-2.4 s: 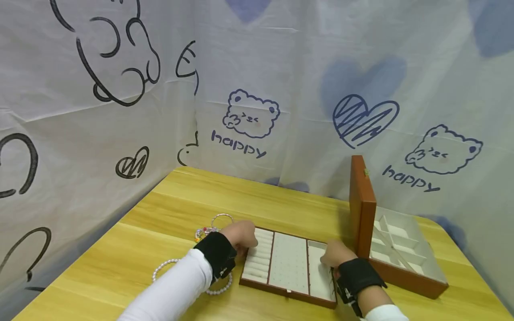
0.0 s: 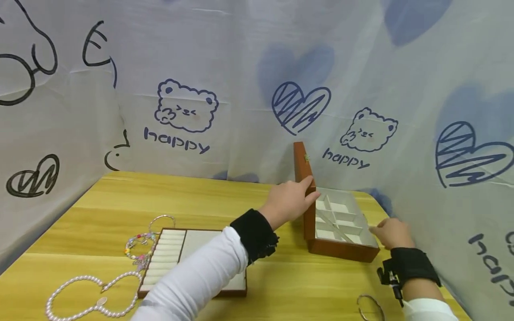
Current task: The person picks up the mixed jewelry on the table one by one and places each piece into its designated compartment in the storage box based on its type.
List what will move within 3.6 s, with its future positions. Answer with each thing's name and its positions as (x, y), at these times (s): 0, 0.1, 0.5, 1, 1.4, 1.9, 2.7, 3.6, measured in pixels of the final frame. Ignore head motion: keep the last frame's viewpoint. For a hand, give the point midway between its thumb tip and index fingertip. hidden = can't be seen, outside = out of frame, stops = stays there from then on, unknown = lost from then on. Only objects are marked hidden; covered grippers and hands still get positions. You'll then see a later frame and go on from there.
brown jewelry box with lid: (333, 218) (334, 219) (329, 218) (313, 218) (303, 217) (299, 217) (300, 221) (302, 235)
left hand: (311, 183) (311, 188) (305, 184) (278, 174) (264, 163) (264, 222) (273, 247) (258, 250)
right hand: (365, 228) (366, 238) (368, 240) (345, 250) (319, 258) (337, 221) (347, 230) (356, 267)

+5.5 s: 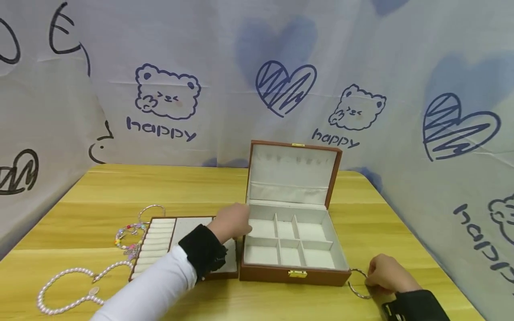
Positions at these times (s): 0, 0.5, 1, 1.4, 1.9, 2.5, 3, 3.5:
silver bangle: (361, 284) (360, 284) (368, 269) (361, 249) (307, 220) (278, 210) (264, 221) (259, 231)
right hand: (360, 275) (361, 273) (368, 257) (358, 238) (312, 210) (283, 199) (267, 205) (260, 212)

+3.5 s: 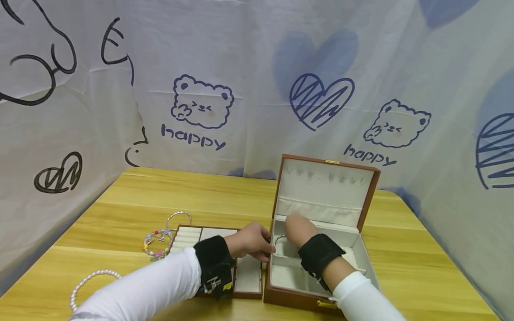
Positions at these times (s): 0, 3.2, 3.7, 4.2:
silver bangle: (179, 220) (180, 220) (180, 221) (186, 212)
left hand: (273, 242) (180, 215) (179, 214) (184, 208)

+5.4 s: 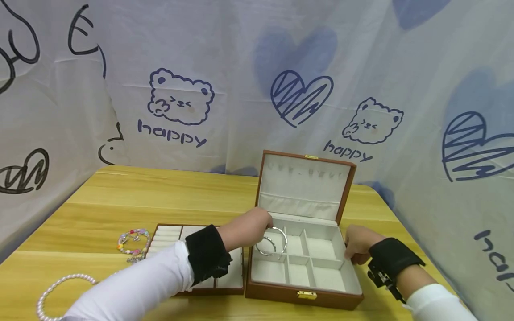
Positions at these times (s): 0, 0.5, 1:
silver bangle: (272, 242) (271, 253) (272, 266)
left hand: (263, 229) (264, 235) (268, 243)

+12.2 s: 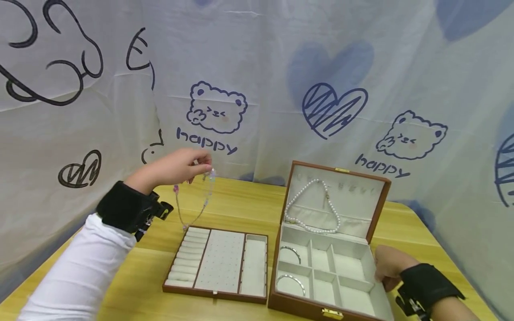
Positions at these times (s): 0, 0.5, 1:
colorful bead necklace: (194, 196) (254, 198) (323, 190)
left hand: (212, 171) (272, 161) (332, 160)

